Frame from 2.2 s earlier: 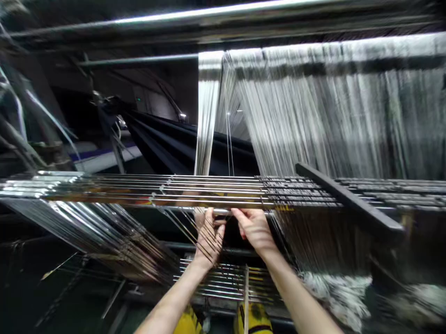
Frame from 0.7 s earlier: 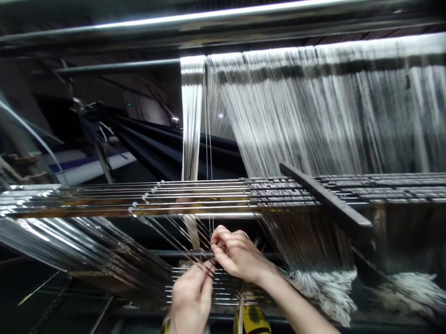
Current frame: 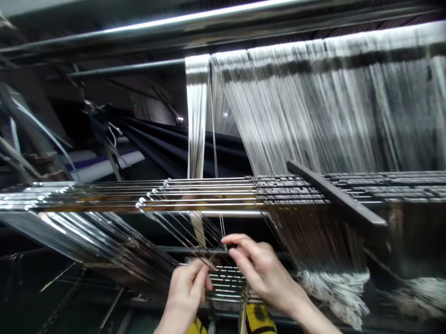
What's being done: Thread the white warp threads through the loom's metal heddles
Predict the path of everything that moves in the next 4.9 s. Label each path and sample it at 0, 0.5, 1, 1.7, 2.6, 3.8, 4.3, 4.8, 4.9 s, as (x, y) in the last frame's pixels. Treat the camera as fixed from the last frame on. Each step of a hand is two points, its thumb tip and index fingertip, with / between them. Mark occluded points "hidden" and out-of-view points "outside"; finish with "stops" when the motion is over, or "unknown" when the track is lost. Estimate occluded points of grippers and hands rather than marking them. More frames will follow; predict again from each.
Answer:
strands of white warp thread: (222, 225) (214, 218) (216, 197) (219, 216) (222, 222) (216, 230) (216, 234) (217, 236) (216, 238)
small bunch of metal heddles: (183, 238) (181, 225) (184, 228) stops
left hand: (213, 257)/(218, 269) (200, 216)/(203, 209) (195, 209)/(196, 214) (196, 215)/(200, 209) (222, 238)/(220, 239) (209, 271)/(208, 270) (208, 270)/(210, 275) (210, 275)/(216, 274) (214, 279)/(220, 279)
right hand: (229, 241)/(219, 235) (223, 235)/(214, 235) (205, 205)/(211, 218) (216, 206)/(219, 214) unknown

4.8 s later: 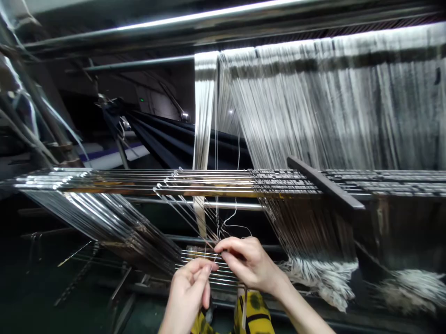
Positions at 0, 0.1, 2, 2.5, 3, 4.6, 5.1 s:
flat wooden stick: (245, 311) (245, 311) (172, 261) (236, 276) stops
strands of white warp thread: (218, 227) (217, 229) (264, 210) (236, 203) (204, 196) (214, 212) (220, 209)
small bunch of metal heddles: (187, 219) (189, 220) (275, 216) hidden hidden hidden hidden
left hand: (211, 262)/(217, 262) (214, 264)/(220, 266) (168, 281)/(169, 301) unknown
right hand: (225, 256)/(215, 254) (222, 256)/(216, 255) (268, 230)/(268, 235) (222, 221)/(214, 220) (212, 198)/(220, 215) (221, 226)/(218, 230) (220, 230)/(217, 232)

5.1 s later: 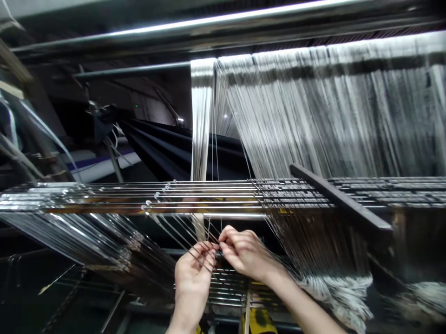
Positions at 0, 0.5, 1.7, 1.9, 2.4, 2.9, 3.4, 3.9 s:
strands of white warp thread: (220, 221) (217, 223) (219, 221) (212, 209) (212, 209) (222, 226) (215, 236) (217, 238)
left hand: (215, 249)/(211, 246) (219, 269)/(220, 260) (200, 218)/(203, 214) (196, 220)/(201, 214) (195, 220)/(200, 214) (223, 245)/(220, 247) (218, 285)/(211, 289) (209, 279)/(210, 285)
right hand: (222, 244)/(218, 247) (222, 249)/(218, 251) (223, 240)/(214, 240) (207, 210)/(212, 224) (206, 211)/(210, 224) (234, 221)/(227, 219) (223, 259)/(215, 256) (224, 268)/(215, 264)

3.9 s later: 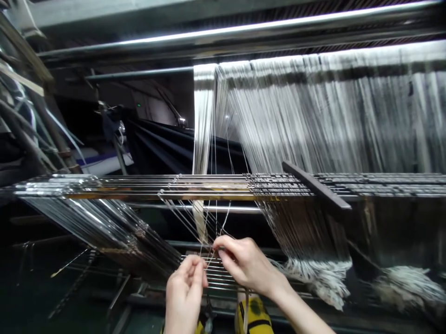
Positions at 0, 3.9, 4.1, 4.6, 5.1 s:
flat wooden stick: (246, 314) (200, 278) (172, 270) (238, 275) (238, 275)
strands of white warp thread: (217, 227) (253, 220) (263, 214) (236, 208) (206, 202)
small bunch of metal heddles: (188, 223) (261, 224) (272, 220) hidden hidden
small bunch of metal heddles: hidden hidden hidden (165, 225) (183, 225)
left hand: (209, 262)/(210, 269) (202, 306)/outside (164, 292)/(166, 309) (218, 276)/(225, 263) (197, 200)/(201, 203)
right hand: (223, 253)/(215, 250) (241, 239)/(239, 233) (264, 241)/(262, 233) (235, 231)/(226, 232) (211, 206)/(216, 221)

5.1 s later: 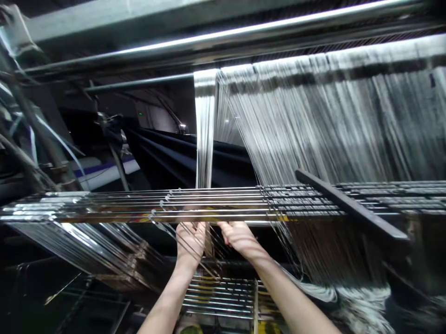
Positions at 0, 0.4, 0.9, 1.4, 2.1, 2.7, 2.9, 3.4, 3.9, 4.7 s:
strands of white warp thread: (211, 215) (214, 215) (218, 215) (233, 228) (224, 227) (224, 228) (224, 230) (226, 228) (228, 230) (224, 227)
left hand: (201, 213)/(206, 217) (200, 225)/(206, 222) (203, 226)/(206, 220) (233, 246)/(233, 249) (229, 265)/(221, 258) (219, 258)/(216, 254) (225, 262)/(219, 255) (219, 255)/(216, 255) (223, 263)/(222, 266) (218, 264)/(218, 265)
right hand: (217, 219)/(222, 236) (215, 220)/(225, 241) (215, 217)/(220, 237) (240, 225)/(233, 226) (234, 249)/(230, 247) (232, 251)/(227, 254) (231, 247)/(227, 248) (233, 250)/(224, 250) (229, 256)/(222, 253) (230, 252)/(222, 250)

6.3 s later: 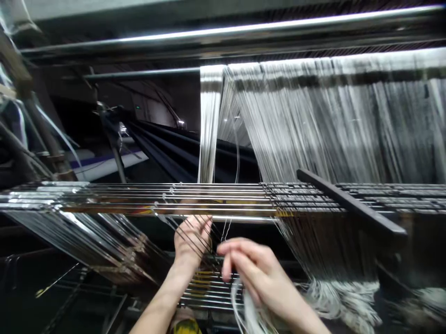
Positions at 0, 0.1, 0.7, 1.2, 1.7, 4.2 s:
flat wooden stick: (255, 310) (255, 310) (255, 310) (255, 310) (255, 310) outside
strands of white warp thread: (228, 228) (229, 228) (228, 227) (231, 225) (219, 240) (236, 236)
small bunch of metal heddles: (187, 237) (187, 238) (187, 239) (184, 236) (186, 236) (242, 238)
left hand: (208, 222)/(212, 218) (208, 223)/(213, 216) (207, 221)/(207, 219) (227, 234)/(226, 233) (216, 276)/(212, 280) outside
right hand: (231, 237)/(223, 238) (226, 222)/(223, 231) (231, 218)/(226, 222) (239, 218)/(236, 226) (224, 262)/(219, 263) (232, 261)/(224, 256)

